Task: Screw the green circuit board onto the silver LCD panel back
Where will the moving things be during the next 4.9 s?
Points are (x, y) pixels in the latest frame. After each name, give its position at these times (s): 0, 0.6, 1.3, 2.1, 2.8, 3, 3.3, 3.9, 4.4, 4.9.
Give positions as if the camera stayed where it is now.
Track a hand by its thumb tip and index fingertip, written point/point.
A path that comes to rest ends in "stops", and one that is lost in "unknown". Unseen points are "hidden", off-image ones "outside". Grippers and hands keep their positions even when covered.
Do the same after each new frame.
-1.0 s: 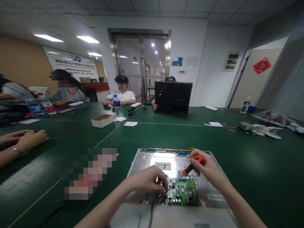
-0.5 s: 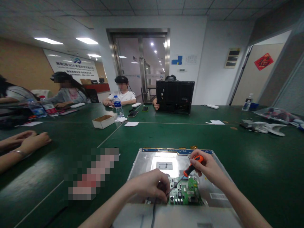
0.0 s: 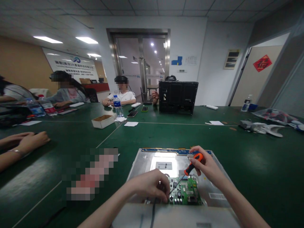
orange and black screwdriver: (188, 170) (188, 170) (187, 170) (187, 171) (180, 164) (182, 161) (180, 166) (180, 165) (180, 166) (180, 169)
right hand: (188, 159)/(189, 154) (187, 159)/(188, 157) (186, 159)/(188, 158) (186, 160)/(188, 159) (182, 148)/(182, 152) (185, 146)/(185, 151) (182, 150)/(182, 153) (181, 149)/(182, 157) (180, 151)/(181, 158) (178, 160)/(180, 165)

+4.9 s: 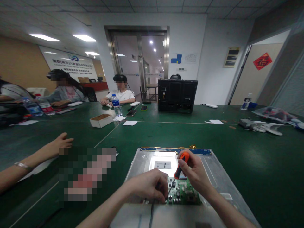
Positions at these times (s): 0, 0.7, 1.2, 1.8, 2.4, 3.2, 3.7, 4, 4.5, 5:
orange and black screwdriver: (179, 168) (176, 171) (175, 172) (174, 173) stops
left hand: (167, 209)/(165, 204) (167, 207)/(165, 203) (162, 203)/(164, 204) (162, 204)/(164, 203) (160, 202)/(162, 203) (161, 201)/(163, 201) (160, 202)/(163, 200) (160, 201)/(164, 198) (162, 201)/(164, 199) (162, 203)/(163, 202)
right hand: (176, 160)/(179, 165) (172, 173)/(172, 157) (173, 179)/(171, 160) (173, 181)/(171, 161) (171, 183)/(171, 164) (173, 182)/(171, 165) (174, 182)/(171, 164) (172, 182)/(170, 167) (174, 183)/(171, 165) (173, 182)/(171, 164)

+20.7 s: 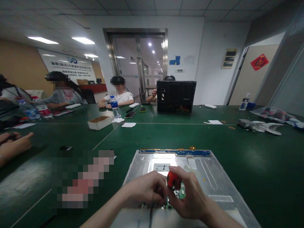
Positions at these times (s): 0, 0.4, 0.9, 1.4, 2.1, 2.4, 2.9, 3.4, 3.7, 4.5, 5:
left hand: (160, 206)/(165, 203) (160, 206)/(163, 204) (161, 207)/(164, 202) (160, 206)/(163, 202) (161, 206)/(162, 203) (161, 204)/(162, 203) (160, 204)/(163, 203) (161, 206)/(164, 202) (161, 205)/(163, 201) (160, 205)/(159, 205) (158, 204)/(157, 201)
right hand: (172, 187)/(169, 170) (173, 189)/(169, 170) (173, 190)/(168, 172) (172, 190)/(168, 171) (173, 188)/(168, 169) (170, 188)/(168, 171) (171, 187)/(170, 169) (173, 188)/(170, 170) (170, 188)/(169, 170) (164, 189)/(168, 174) (162, 186)/(164, 182)

